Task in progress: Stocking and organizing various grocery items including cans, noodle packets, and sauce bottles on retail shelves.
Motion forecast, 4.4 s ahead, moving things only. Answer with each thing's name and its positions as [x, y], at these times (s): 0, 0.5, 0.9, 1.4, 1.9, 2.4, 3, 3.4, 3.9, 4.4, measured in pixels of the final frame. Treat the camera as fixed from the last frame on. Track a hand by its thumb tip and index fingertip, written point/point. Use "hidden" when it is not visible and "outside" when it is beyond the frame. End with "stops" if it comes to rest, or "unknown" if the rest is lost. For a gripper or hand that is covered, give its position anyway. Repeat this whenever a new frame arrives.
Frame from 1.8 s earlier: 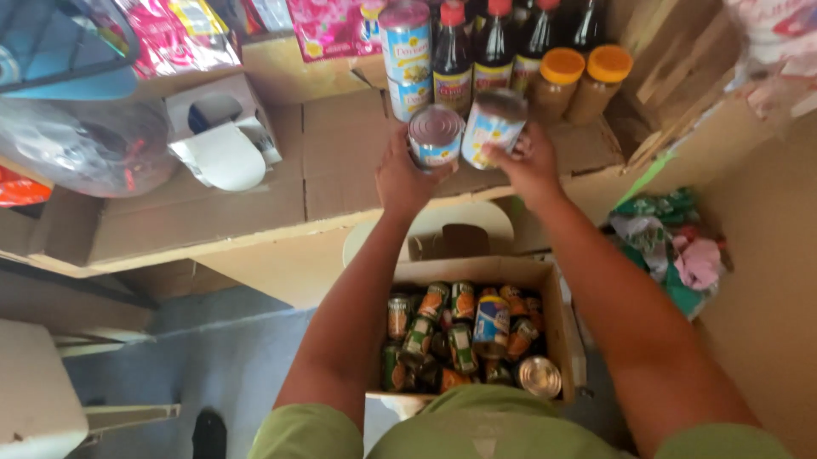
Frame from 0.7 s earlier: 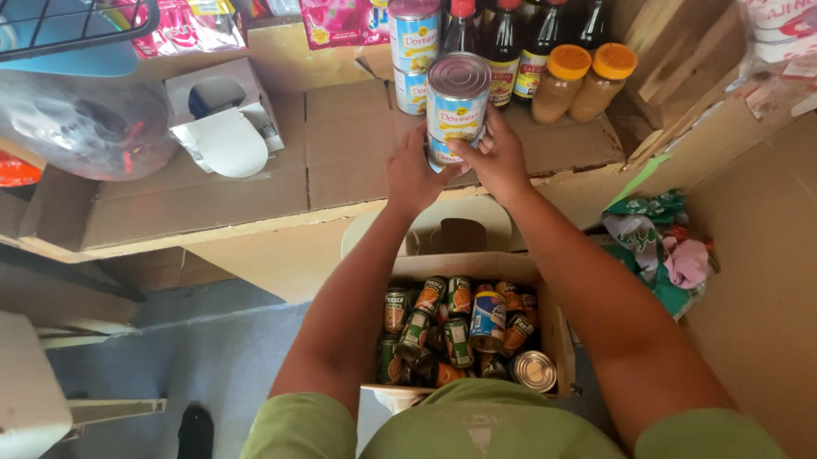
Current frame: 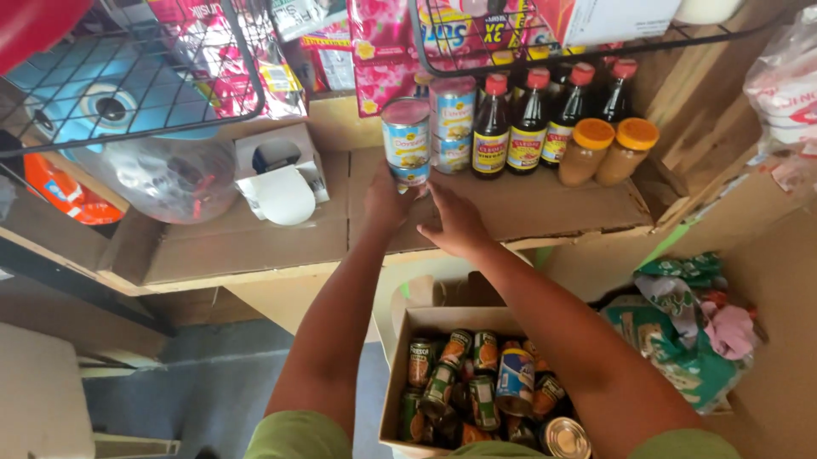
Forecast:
light blue Doreen milk can: [410, 175] [420, 153] [375, 165] stops
light blue Doreen milk can: [406, 133] [414, 114] hidden hidden hidden hidden hidden [377, 120] stops
blue and yellow Angel milk can: [514, 379] [514, 379] [514, 379] [514, 379] [475, 303] [474, 314] [403, 261] [395, 190] [393, 176] [355, 166]
blue and yellow Angel milk can: [566, 439] [566, 439] [566, 439] [566, 439] hidden hidden [457, 262] [451, 200] [444, 171] [413, 178]
left hand: [423, 187]/[391, 158] [427, 169]/[390, 139] [432, 200]/[392, 167] [478, 349]/[471, 327] [497, 375]/[468, 345] [493, 382]/[467, 342] [416, 293]/[416, 253] [412, 207]/[386, 164] [421, 205]/[377, 169] [378, 190]/[335, 156]
right hand: [419, 228]/[429, 179] [423, 222]/[433, 179] [439, 235]/[442, 198] [505, 357]/[509, 332] [497, 446]/[499, 399] [505, 438]/[498, 392] [484, 274]/[480, 241] [456, 190]/[459, 162] [442, 196]/[478, 153] [422, 206]/[426, 169]

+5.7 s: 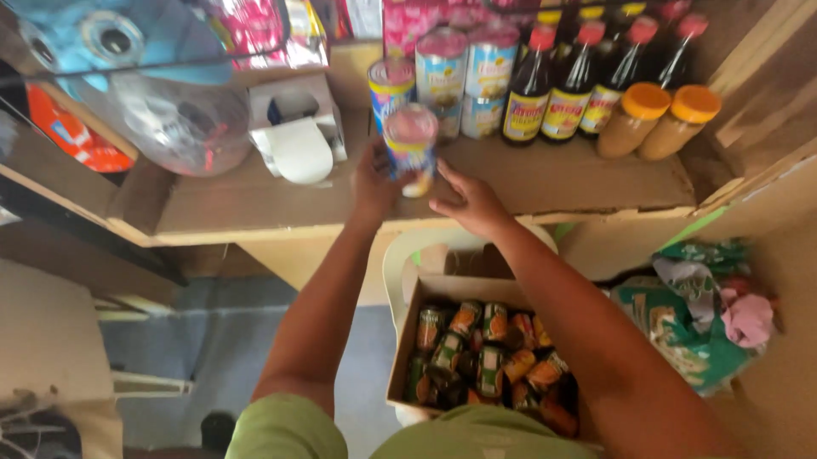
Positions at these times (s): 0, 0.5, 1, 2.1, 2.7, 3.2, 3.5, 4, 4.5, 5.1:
blue and yellow Angel milk can: [411, 149] [380, 144] hidden hidden hidden hidden hidden [321, 124] stops
green Fresca tuna can: [495, 321] [495, 321] [495, 321] [495, 321] [466, 297] [477, 306] [473, 311] [447, 221] [411, 157] [384, 169]
green Fresca tuna can: [489, 370] [489, 370] [489, 370] [479, 313] [502, 324] [503, 314] [508, 291] [474, 235] [426, 164] [277, 135]
left hand: [417, 172]/[389, 137] [397, 157]/[350, 135] unknown
right hand: [430, 203]/[439, 156] [424, 228]/[419, 199] [464, 251]/[462, 234] [504, 397]/[498, 359] [494, 360]/[496, 351] [512, 344]/[500, 341] [524, 311]/[515, 310] [511, 208]/[532, 176] [466, 165]/[484, 132] [412, 149]/[438, 95]

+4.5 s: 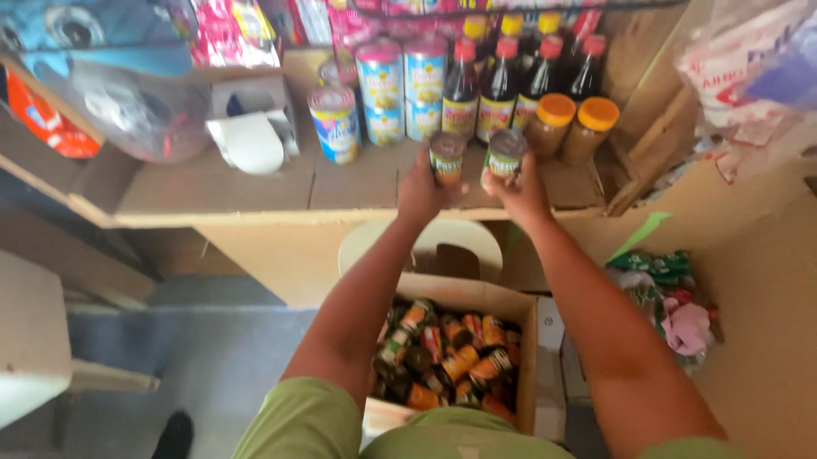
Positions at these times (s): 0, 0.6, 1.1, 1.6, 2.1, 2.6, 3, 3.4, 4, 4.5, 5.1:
green Fresca tuna can: [446, 159] [426, 169] [437, 178] [475, 190] [548, 160] [551, 137] hidden hidden hidden hidden [556, 152]
green Fresca tuna can: [504, 157] [439, 122] [454, 130] [490, 149] [575, 104] [565, 95] hidden hidden hidden hidden hidden
green Fresca tuna can: [394, 348] [394, 348] [394, 348] [394, 348] [394, 348] [394, 348] [394, 348] [410, 355] [431, 364] [452, 373] [481, 204]
green Fresca tuna can: [415, 316] [415, 316] [415, 316] [415, 316] [415, 316] [415, 316] [415, 316] [432, 322] [457, 329] [495, 341] [532, 203]
left hand: [468, 186]/[428, 143] [450, 189]/[428, 148] [458, 190]/[437, 146] [486, 200]/[472, 161] [541, 164]/[532, 123] [545, 147]/[527, 107] [528, 176]/[518, 175] [459, 329]/[443, 299] [450, 345]/[440, 313] [451, 369]/[451, 343] [500, 210]/[479, 181]
right hand: [488, 173]/[508, 143] [442, 153]/[472, 102] [451, 177]/[472, 140] [474, 185]/[491, 154] [541, 145]/[566, 117] [548, 149]/[565, 129] [542, 204]/[545, 190] [486, 337]/[486, 330] [484, 335]/[481, 340] [501, 321]/[490, 322] [532, 198]/[539, 179]

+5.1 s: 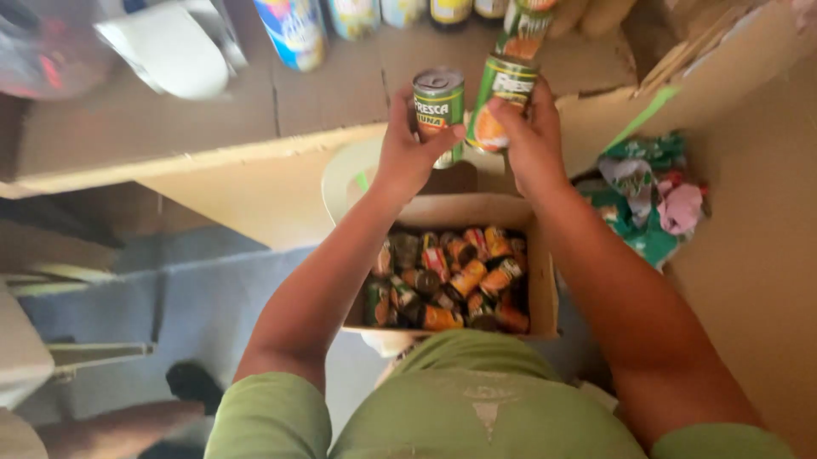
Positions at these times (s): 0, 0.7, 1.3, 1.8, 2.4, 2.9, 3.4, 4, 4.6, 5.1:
green Fresca tuna can: [439, 117] [419, 54] [430, 84] hidden hidden hidden hidden hidden hidden [492, 20]
green Fresca tuna can: [502, 105] [494, 36] [429, 48] hidden hidden hidden hidden hidden hidden outside
green Fresca tuna can: [374, 257] [374, 257] [374, 257] hidden hidden hidden [434, 262] [477, 263] [474, 205] [487, 154]
green Fresca tuna can: [378, 303] [378, 303] [378, 303] [378, 303] [378, 303] [378, 303] hidden hidden [421, 220] [454, 213]
left hand: [459, 130]/[430, 91] [430, 81]/[398, 33] [445, 95]/[414, 49] [463, 75]/[438, 72] [454, 177]/[445, 160] [398, 240]/[402, 228] [425, 245]/[420, 239] [409, 287]/[416, 258] [401, 217]/[397, 201] [452, 235]/[446, 187]
right hand: [499, 106]/[506, 77] [464, 68]/[499, 27] [427, 42]/[436, 32] [462, 81]/[467, 60] [465, 194]/[464, 185] [446, 274]/[444, 263] [426, 275]/[436, 230] [467, 270]/[468, 258] [467, 215]/[451, 205] [476, 174]/[469, 153]

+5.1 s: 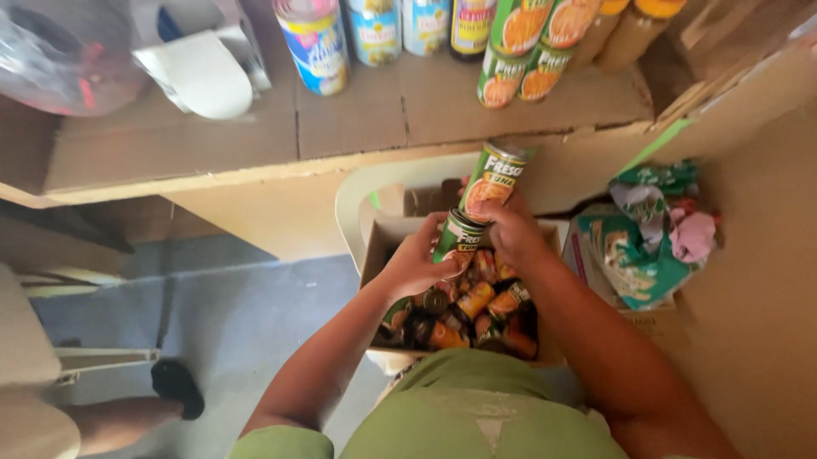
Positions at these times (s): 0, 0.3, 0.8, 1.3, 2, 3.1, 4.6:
green Fresca tuna can: [493, 181] [521, 120] [453, 85] [439, 13] outside hidden hidden
green Fresca tuna can: [458, 242] [421, 138] [417, 60] [415, 81] [418, 85] hidden hidden
left hand: [456, 264]/[450, 215] [435, 165]/[411, 123] [426, 87]/[393, 45] [416, 96]/[395, 50] [423, 97]/[398, 52] [413, 304]/[409, 284] [439, 310]/[423, 279]
right hand: [481, 205]/[474, 183] [492, 146]/[507, 121] [436, 121]/[471, 64] [417, 66]/outside [412, 57]/outside [443, 284]/[442, 276] [477, 315]/[477, 305]

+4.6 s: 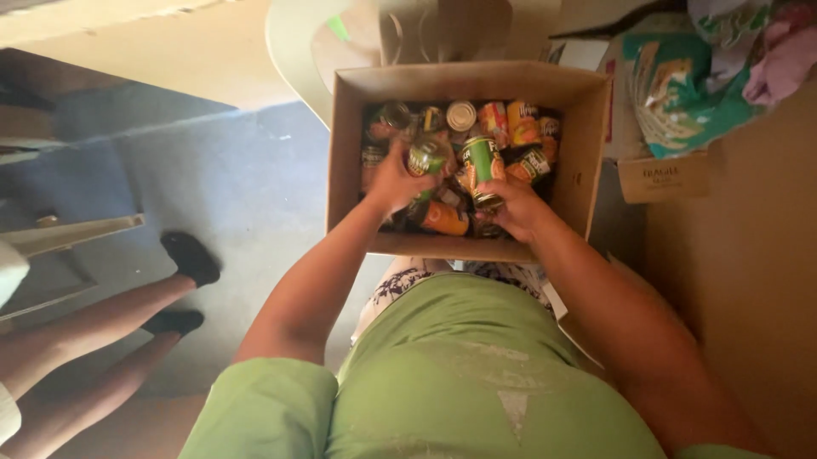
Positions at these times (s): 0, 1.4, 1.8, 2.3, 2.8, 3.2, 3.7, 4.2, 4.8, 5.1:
green Fresca tuna can: [426, 159] outside outside outside outside outside stops
green Fresca tuna can: [484, 171] outside outside outside outside outside outside outside outside outside
left hand: [436, 188]/[414, 150] outside outside outside outside outside outside outside outside outside
right hand: [480, 192]/[480, 177] outside outside outside outside outside unknown

